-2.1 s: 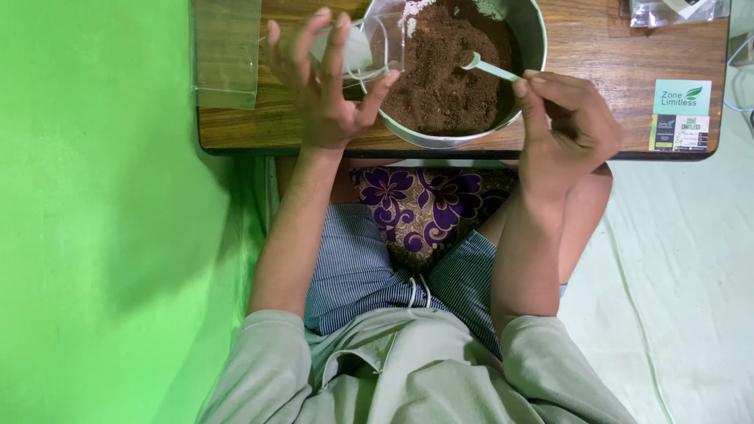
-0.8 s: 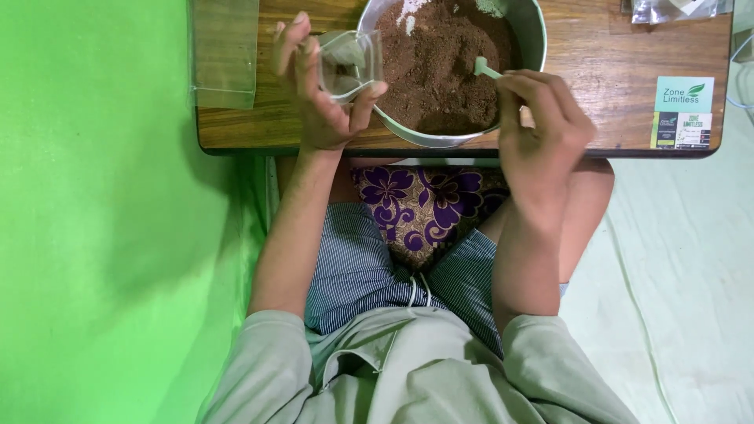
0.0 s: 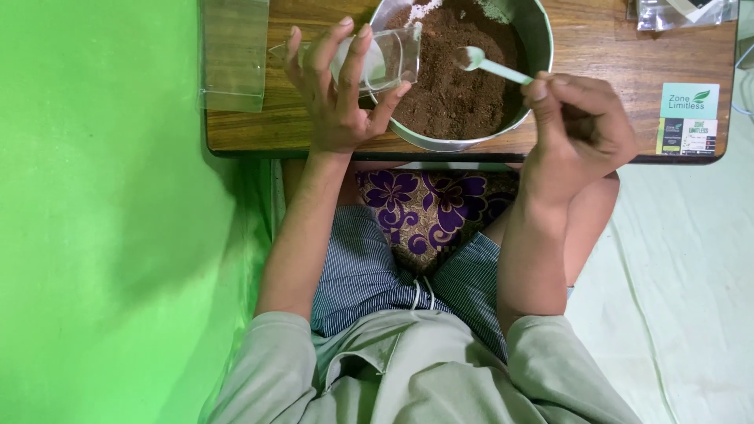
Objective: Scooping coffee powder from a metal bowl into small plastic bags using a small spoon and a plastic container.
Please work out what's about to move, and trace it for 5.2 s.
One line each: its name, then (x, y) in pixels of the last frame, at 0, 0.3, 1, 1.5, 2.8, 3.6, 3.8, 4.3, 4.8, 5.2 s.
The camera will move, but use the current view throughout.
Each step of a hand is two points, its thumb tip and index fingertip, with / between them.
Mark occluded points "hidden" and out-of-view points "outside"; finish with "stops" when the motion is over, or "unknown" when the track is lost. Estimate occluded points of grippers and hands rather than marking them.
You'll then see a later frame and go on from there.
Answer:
small pale green plastic spoon: (497, 69) (407, 69) (500, 81) (519, 73) (486, 81) (391, 71) (424, 83) (471, 104) (488, 105) (495, 89)
clear zip bag with black label: (371, 61) (377, 62) (356, 61) (367, 61) (362, 62) (364, 64) (361, 72) (338, 82) (347, 89) (374, 80)
left hand: (411, 76)/(364, 31) (418, 85)/(370, 36) (390, 73)/(336, 48) (406, 70)/(366, 42) (405, 71)/(367, 42) (411, 75)/(363, 43) (410, 85)/(350, 51) (374, 101)/(301, 57) (384, 100)/(309, 65) (405, 92)/(353, 60)
right hand: (535, 81)/(555, 88) (424, 111)/(426, 119) (516, 89)/(516, 90) (549, 81)/(571, 94) (497, 89)/(502, 92) (422, 97)/(426, 109) (460, 111)/(461, 126) (485, 108)/(483, 101) (511, 102)/(521, 104) (528, 95)/(543, 96)

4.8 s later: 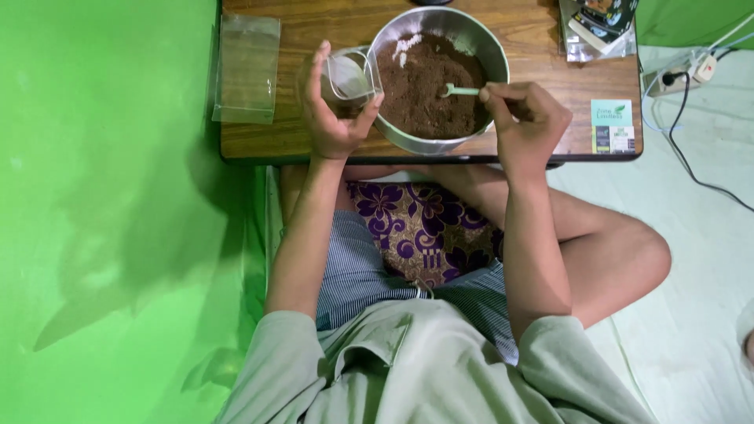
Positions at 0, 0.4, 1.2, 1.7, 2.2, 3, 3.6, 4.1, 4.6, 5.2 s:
small pale green plastic spoon: (465, 91) (471, 78) (451, 78) (463, 49) (445, 62) (425, 47) (442, 63) (431, 50) (452, 44) (450, 62)
clear zip bag with black label: (350, 78) (372, 72) (418, 94) (351, 65) (356, 70) (371, 82) (367, 75) stops
left hand: (380, 89)/(321, 54) (397, 85)/(356, 52) (441, 111)/(428, 58) (368, 85)/(341, 33) (377, 89)/(337, 53) (393, 102)/(361, 69) (392, 93)/(357, 60) stops
right hand: (484, 89)/(491, 89) (496, 82)/(508, 82) (474, 82)/(480, 86) (488, 50)/(493, 50) (471, 61)/(477, 57) (440, 77)/(460, 79) (462, 65)/(469, 63) (459, 53)/(473, 52) (478, 57)/(486, 67) (475, 64)/(485, 62)

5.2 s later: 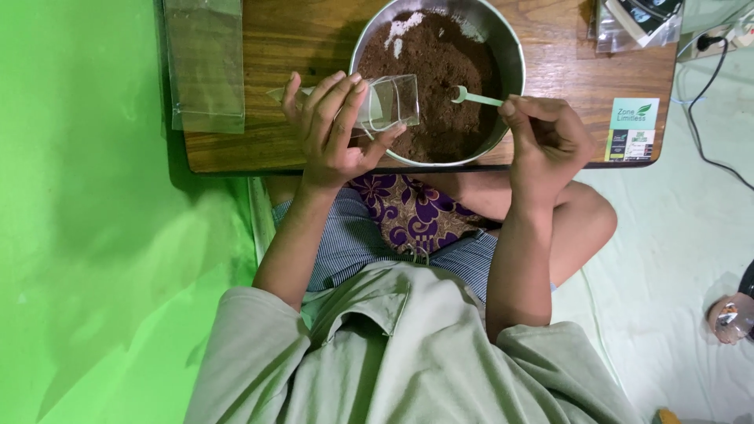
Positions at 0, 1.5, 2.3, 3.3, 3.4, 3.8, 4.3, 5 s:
small pale green plastic spoon: (481, 99) (487, 98) (468, 115) (477, 109) (472, 108) (474, 106) (506, 110) (510, 126)
clear zip bag with black label: (373, 104) (368, 108) (371, 106) (324, 89) (332, 87) (345, 116) (387, 150) (382, 129)
left hand: (404, 121)/(365, 85) (394, 122)/(360, 93) (394, 124)/(356, 89) (292, 63)/(313, 40) (305, 65)/(317, 44) (329, 100)/(345, 61) (408, 163)/(397, 103) (409, 152)/(353, 98)
right hand: (509, 103)/(522, 109) (522, 103)/(533, 106) (504, 151)/(505, 154) (498, 113)/(498, 116) (495, 112)/(494, 116) (496, 110)/(500, 112) (546, 119)/(564, 125) (554, 145)/(552, 168)

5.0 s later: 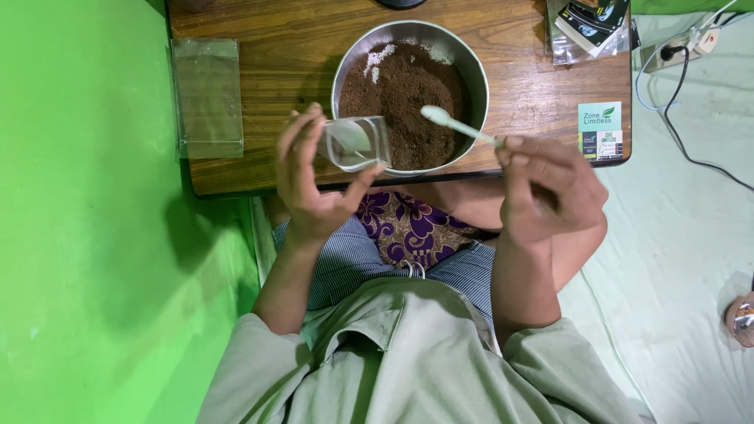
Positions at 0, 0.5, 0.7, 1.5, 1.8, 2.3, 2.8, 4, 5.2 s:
small pale green plastic spoon: (462, 127) (448, 125) (446, 128) (454, 128) (457, 122) (469, 120) (409, 87) (460, 109) (454, 115)
clear zip bag with black label: (352, 144) (317, 140) (332, 145) (355, 104) (388, 53) (387, 78) (388, 81) (378, 66) (329, 43)
left hand: (381, 162)/(322, 118) (351, 142)/(290, 141) (367, 154)/(325, 112) (400, 130)/(372, 55) (427, 82)/(417, 12) (424, 119)/(411, 43) (423, 106)/(413, 43) (418, 91)/(392, 19) (377, 46)/outside
right hand: (503, 139)/(504, 160) (461, 127)/(460, 127) (451, 131)/(455, 125) (457, 140)/(465, 135) (461, 139)/(470, 133) (491, 140)/(505, 138) (422, 124)/(425, 123) (478, 120)/(491, 116) (467, 123)/(474, 114)

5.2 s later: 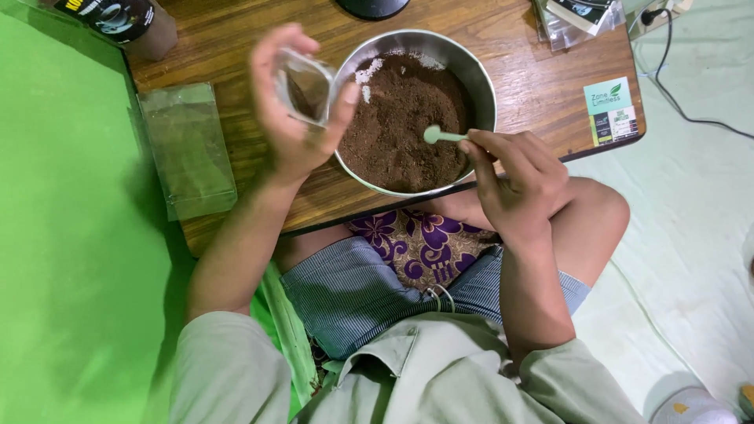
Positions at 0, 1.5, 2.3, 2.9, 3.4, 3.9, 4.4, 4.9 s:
small pale green plastic spoon: (450, 137) (464, 124) (453, 124) (445, 128) (400, 121) (447, 134) (444, 137) (425, 131)
clear zip bag with black label: (306, 90) (358, 110) (362, 109) (365, 112) (369, 118) (371, 119) stops
left hand: (357, 82)/(303, 31) (403, 141)/(362, 56) (411, 133)/(373, 61) (412, 160)/(375, 61) (417, 163)/(383, 77) (415, 164)/(382, 73) (406, 168)/(382, 68) (414, 171)/(393, 79)
right hand: (465, 142)/(472, 133) (501, 130)/(512, 123) (473, 139)/(482, 136) (471, 130)/(481, 126) (427, 135)/(431, 137) (470, 142)/(471, 138) (466, 139)/(472, 130) (461, 142)/(462, 143)

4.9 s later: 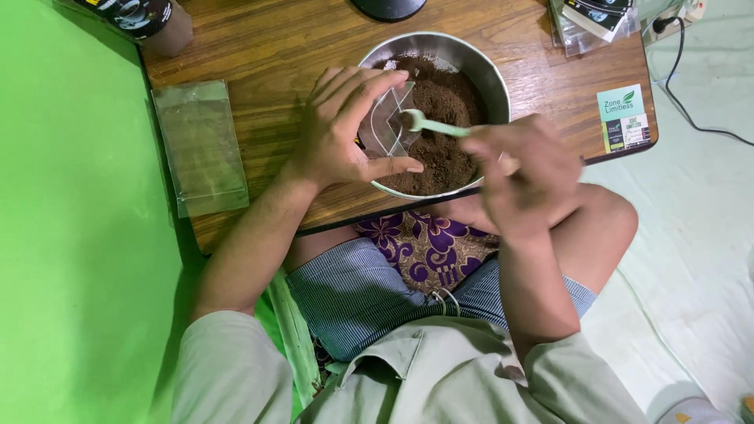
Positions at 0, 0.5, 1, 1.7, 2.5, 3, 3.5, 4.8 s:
small pale green plastic spoon: (438, 126) (462, 134) (449, 140) (396, 121) (446, 164) (460, 195) stops
clear zip bag with black label: (384, 120) (341, 88) (329, 80) (380, 116) (331, 104) (431, 270) (456, 214) (460, 240)
left hand: (424, 169)/(406, 76) (385, 110)/(342, 33) (371, 93)/(331, 25) (422, 154)/(396, 72) (345, 121)/(345, 38) (372, 288)/(440, 204) (415, 232)/(413, 207) (437, 247)/(439, 241)
right hand: (471, 140)/(472, 141) (482, 147)/(488, 144) (469, 145)/(474, 137) (430, 139)/(421, 137) (461, 177)/(451, 163) (450, 233)/(460, 201) (487, 217)/(485, 217) (483, 236)/(485, 237)

